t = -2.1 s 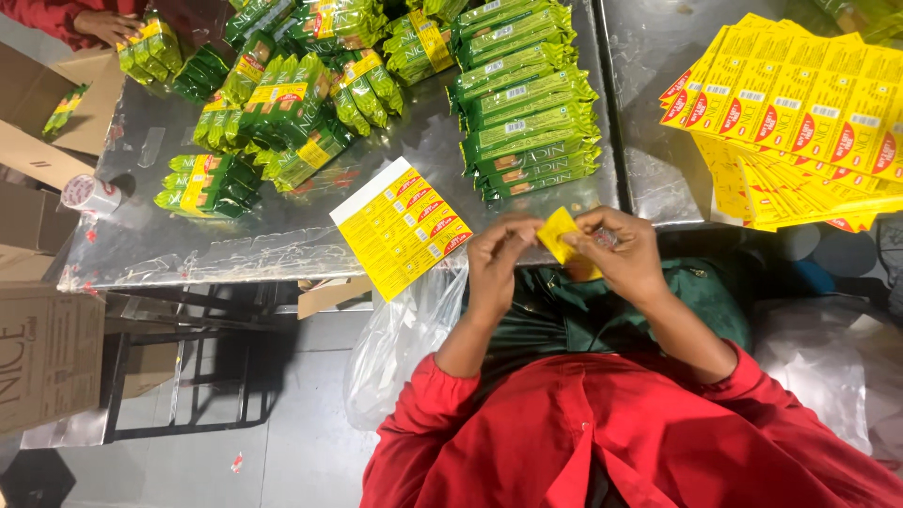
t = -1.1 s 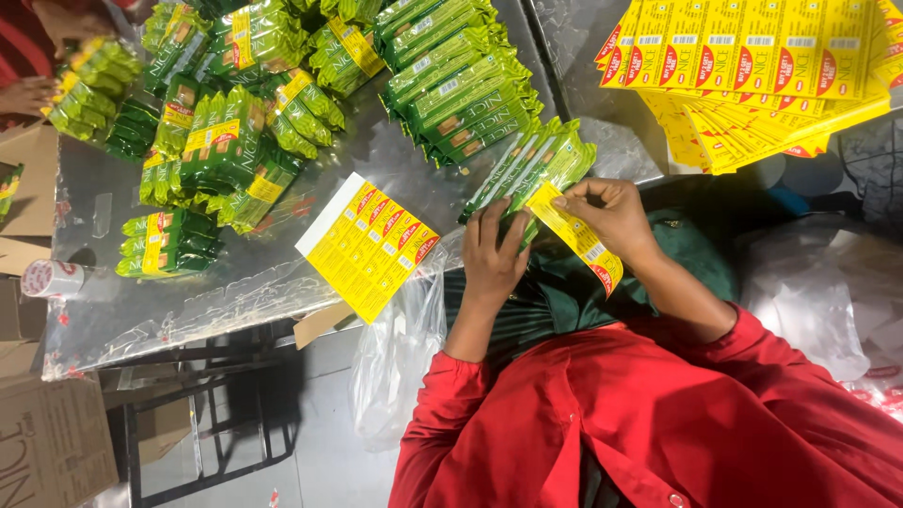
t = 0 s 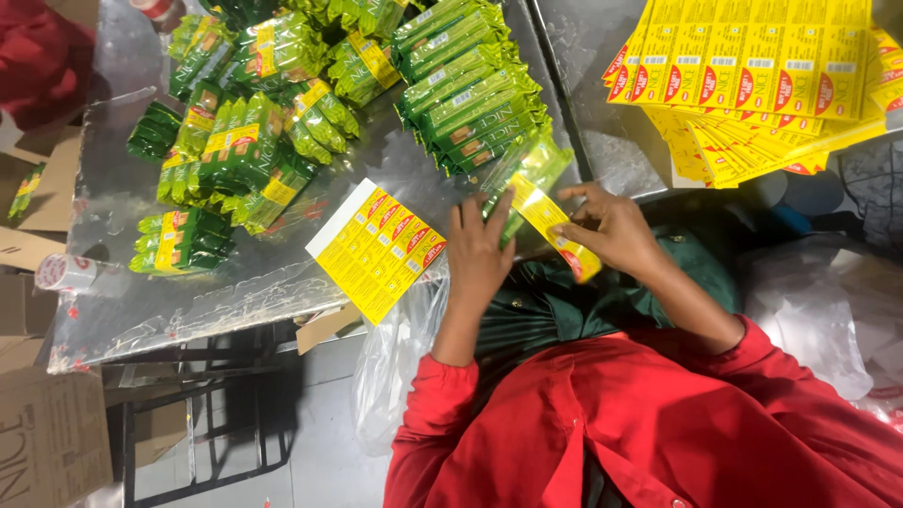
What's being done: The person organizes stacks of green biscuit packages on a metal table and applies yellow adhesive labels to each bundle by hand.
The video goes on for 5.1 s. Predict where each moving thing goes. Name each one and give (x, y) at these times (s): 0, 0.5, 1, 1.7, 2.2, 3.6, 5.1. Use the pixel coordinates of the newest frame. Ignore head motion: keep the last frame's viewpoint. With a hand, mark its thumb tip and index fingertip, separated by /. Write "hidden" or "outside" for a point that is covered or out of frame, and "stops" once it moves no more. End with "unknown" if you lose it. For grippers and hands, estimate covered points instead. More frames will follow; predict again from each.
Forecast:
bundle of green biscuit packs: (522, 183) (492, 170) (445, 197) (238, 293) (165, 222) (173, 226) (173, 226)
sheet of yellow labels: (377, 250) (377, 250) (377, 250) (364, 266) (368, 250) (504, 237) (418, 252)
yellow label strip: (553, 227) (508, 203) (451, 228) (236, 297) (171, 217) (172, 225) (172, 225)
yellow label strip: hidden hidden hidden hidden hidden (513, 257) (628, 138)
left hand: (510, 240)/(510, 185) (481, 221)/(444, 151) (468, 250)/(410, 214) (280, 303)/(260, 318) (219, 203)/(230, 221) (489, 286)/(486, 271) (389, 292)/(374, 286)
right hand: (560, 231)/(566, 201) (539, 211)/(541, 193) (488, 266)/(479, 211) (422, 315)/(404, 267) (424, 294)/(406, 260) (569, 209)/(558, 202) (682, 132)/(663, 127)

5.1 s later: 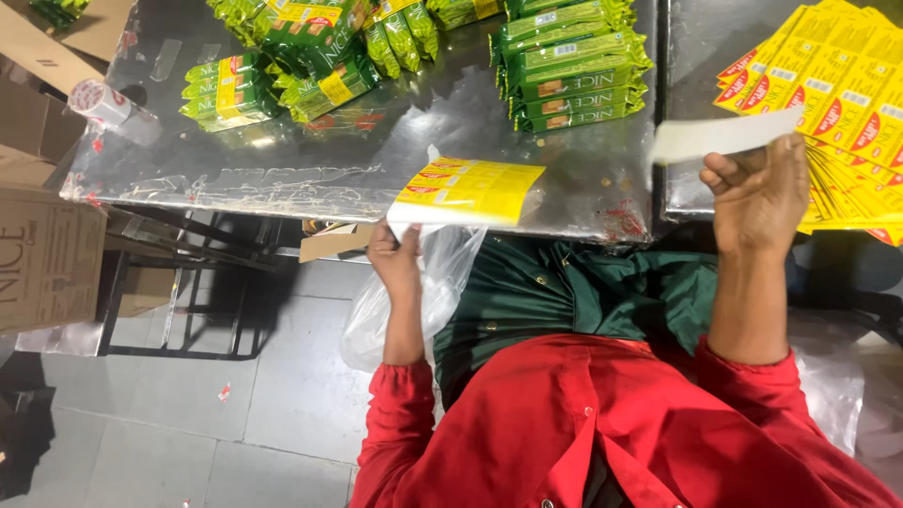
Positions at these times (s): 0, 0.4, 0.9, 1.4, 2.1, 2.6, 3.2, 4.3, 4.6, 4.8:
bundle of green biscuit packs: (578, 102) (578, 102) (578, 102) (578, 102) (587, 93) (638, 150) (650, 163) (619, 134) (623, 155) (590, 151)
sheet of yellow labels: (463, 195) (386, 206) (373, 187) (356, 169) stops
yellow label strip: (725, 135) (674, 147) (604, 183) (546, 225) (686, 251) (685, 255) (678, 247) (614, 170) (605, 180) (577, 176)
left hand: (421, 227)/(408, 217) (369, 255)/(351, 249) (386, 226)/(327, 215) (525, 193)/(519, 188) (542, 99)/(544, 47) (575, 211)/(588, 170) (609, 227)/(625, 205) (568, 185)/(567, 82) (584, 210)/(538, 119) (570, 210)/(521, 140)
right hand: (789, 144)/(769, 133) (743, 155)/(727, 151) (661, 205)/(651, 203) (582, 276)/(578, 263) (682, 191)/(685, 187) (661, 202)/(672, 175) (651, 200)/(673, 165) (634, 200)/(655, 160) (640, 190)/(661, 163) (631, 195)/(669, 151)

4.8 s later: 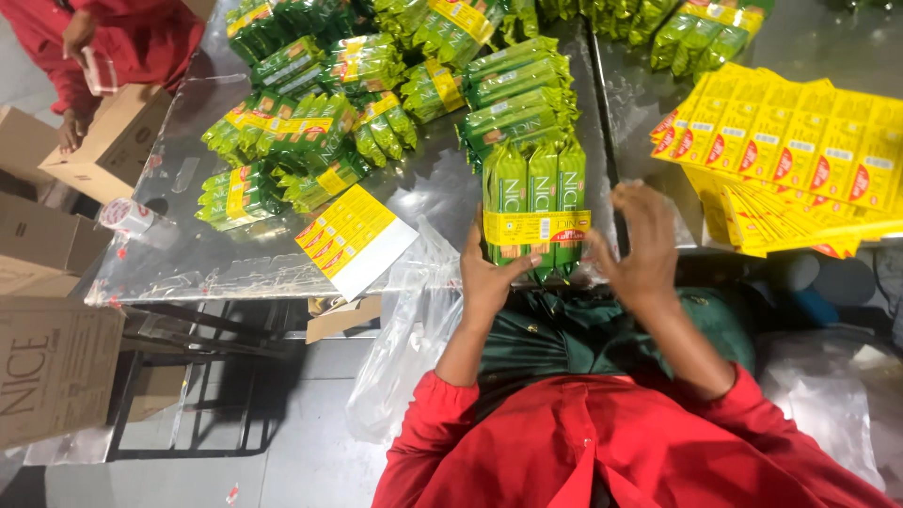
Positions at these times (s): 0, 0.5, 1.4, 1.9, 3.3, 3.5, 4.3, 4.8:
bundle of green biscuit packs: (535, 205) (438, 251) (258, 254) stops
sheet of yellow labels: (356, 241) (356, 241) (353, 267) (412, 299) (419, 302) (429, 302) (391, 263) (376, 254)
yellow label strip: (536, 227) (446, 273) (176, 169) (176, 169) hidden hidden hidden hidden
yellow label strip: hidden hidden hidden hidden hidden hidden (596, 157) (496, 259)
left hand: (538, 257)/(489, 203) (462, 299)/(426, 270) (305, 304)/(316, 312) (423, 314)/(423, 301) (454, 326)/(446, 319) (457, 328)/(450, 318) (390, 293)/(358, 282) (473, 263)/(469, 252)
right hand: (588, 239)/(608, 199) (486, 292)/(496, 237) (395, 298)/(388, 290) (450, 339)/(436, 324) (446, 315)/(446, 302) (453, 319)/(453, 302) (630, 161)/(622, 162) (527, 294)/(522, 289)

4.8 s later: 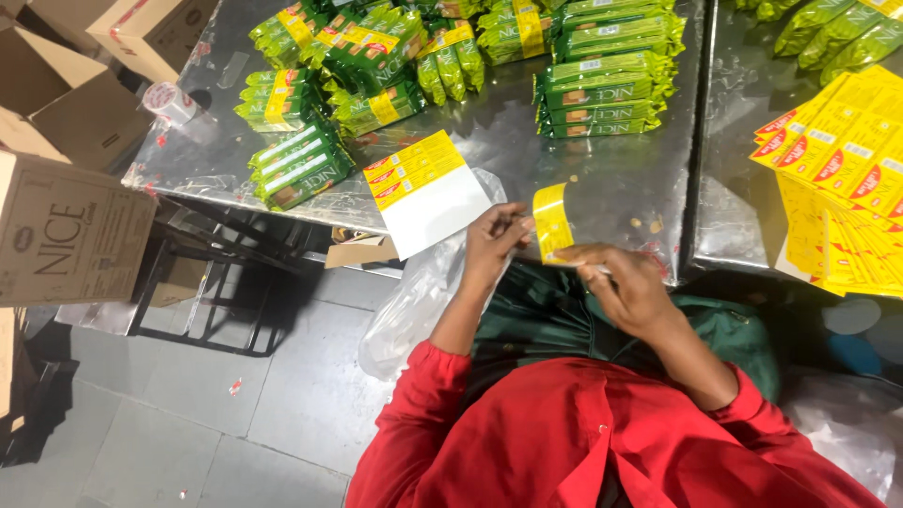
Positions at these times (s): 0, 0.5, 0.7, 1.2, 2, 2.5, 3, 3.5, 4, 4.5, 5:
bundle of green biscuit packs: (602, 109) (602, 109) (602, 109) (617, 114) (623, 201) (625, 200) (602, 165) (555, 152) (415, 186) (276, 132) (272, 79)
yellow label strip: (553, 223) (609, 233) (668, 243) (719, 265) (659, 262) (659, 260) (615, 198) (554, 170) (420, 195) (275, 126) (265, 75)
left hand: (523, 222)/(520, 209) (589, 215)/(585, 203) (599, 161)/(582, 112) (576, 155)/(580, 108) (601, 257)/(617, 229) (600, 257)/(623, 217) (570, 199)/(581, 120) (545, 204)/(503, 149) (433, 227)/(383, 205) (324, 144)/(265, 159) (358, 181)/(330, 168)
right hand: (584, 266)/(580, 259) (624, 232)/(628, 221) (680, 216)/(683, 213) (705, 227)/(707, 232) (638, 231)/(642, 237) (637, 229)/(672, 213) (622, 215)/(642, 196) (597, 189)/(623, 158) (511, 240)/(523, 181) (519, 258)/(526, 214) (489, 249)/(498, 200)

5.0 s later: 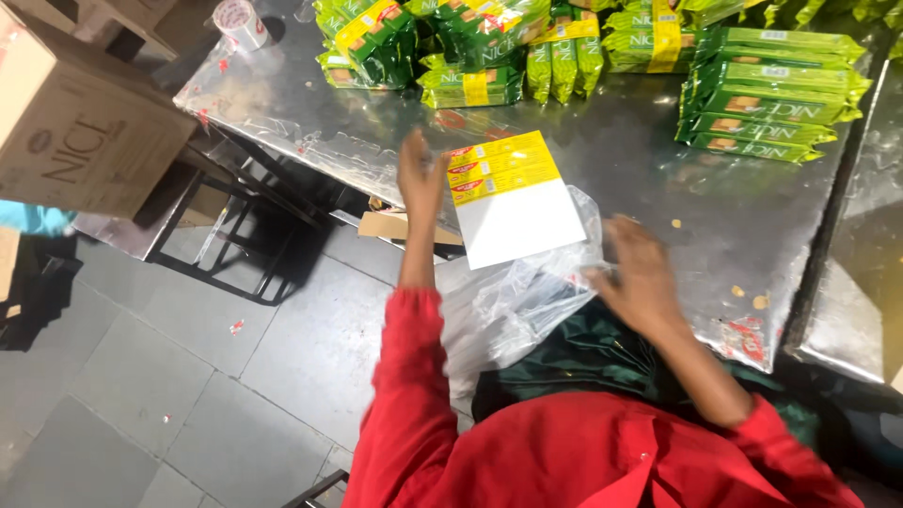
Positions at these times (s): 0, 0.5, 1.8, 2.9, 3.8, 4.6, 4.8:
sheet of yellow labels: (515, 199) (539, 231) (665, 295) (542, 201) stops
yellow label strip: hidden hidden (748, 234) (641, 284) (550, 251) (650, 301) (652, 305)
yellow label strip: hidden hidden (722, 263) (673, 292) outside (863, 376) (880, 351)
left hand: (445, 157)/(417, 137) (497, 251)/(499, 239) (627, 283)/(623, 270) (631, 262)/(631, 258) (550, 246)/(535, 235) (647, 303)/(633, 261) (653, 308)/(640, 271)
right hand: (586, 273)/(611, 222) (563, 293)/(558, 283) (788, 261)/(781, 259) (695, 362)/(702, 349) outside (884, 374)/outside (882, 362)/outside

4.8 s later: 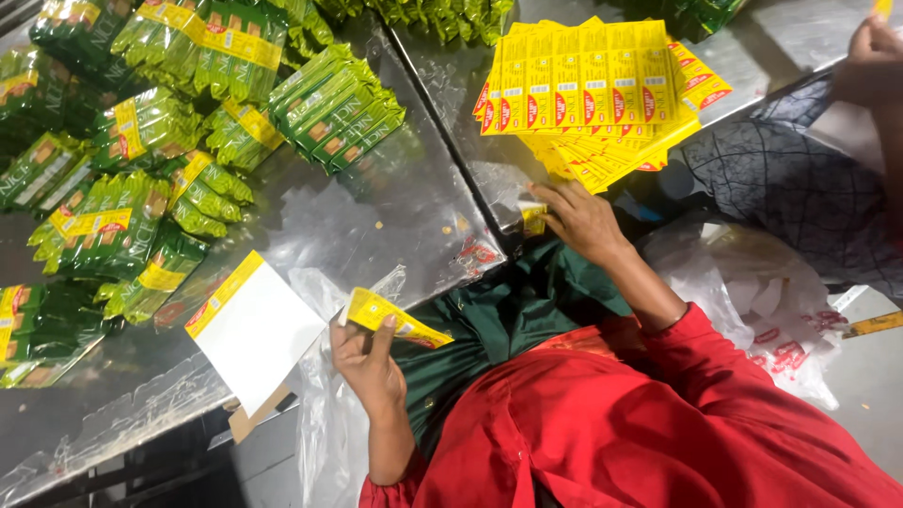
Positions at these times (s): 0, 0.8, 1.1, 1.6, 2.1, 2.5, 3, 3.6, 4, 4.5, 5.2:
bundle of green biscuit packs: (350, 127) (350, 127) (363, 117) (423, 222) (418, 219) (417, 208) (356, 214) (179, 314) (92, 350) (71, 326) (71, 326)
bundle of green biscuit packs: (316, 87) (316, 87) (316, 87) (316, 87) (316, 87) (316, 87) (316, 87) (316, 87) (316, 87) (316, 87) (344, 90)
yellow label strip: (392, 319) (532, 211) (555, 253) (479, 258) (473, 254) (425, 232) (363, 234) (187, 320) (83, 348) (64, 325) (64, 325)
yellow label strip: (533, 216) hidden hidden (543, 225) (543, 225) (543, 225) (543, 225) (543, 225) (543, 225) (549, 215) (578, 258)
left hand: (395, 320)/(362, 307) (374, 166)/(311, 131) (351, 156)/(325, 124) (443, 277)/(431, 251) (441, 273)/(437, 239) (407, 245)/(378, 181) (383, 256)/(304, 226) (221, 331)/(173, 346) (92, 354)/(114, 334) (178, 249)/(138, 252) (334, 126)/(300, 98)
right hand: (541, 220)/(529, 185) (549, 197)/(550, 195) (536, 210)/(536, 212) (459, 232)/(468, 237) (447, 230)/(459, 230) (452, 242)/(455, 210) (407, 218)/(412, 184) (412, 292)/(391, 265) (551, 215)/(544, 197) (570, 217)/(560, 192) (593, 244)/(596, 192)

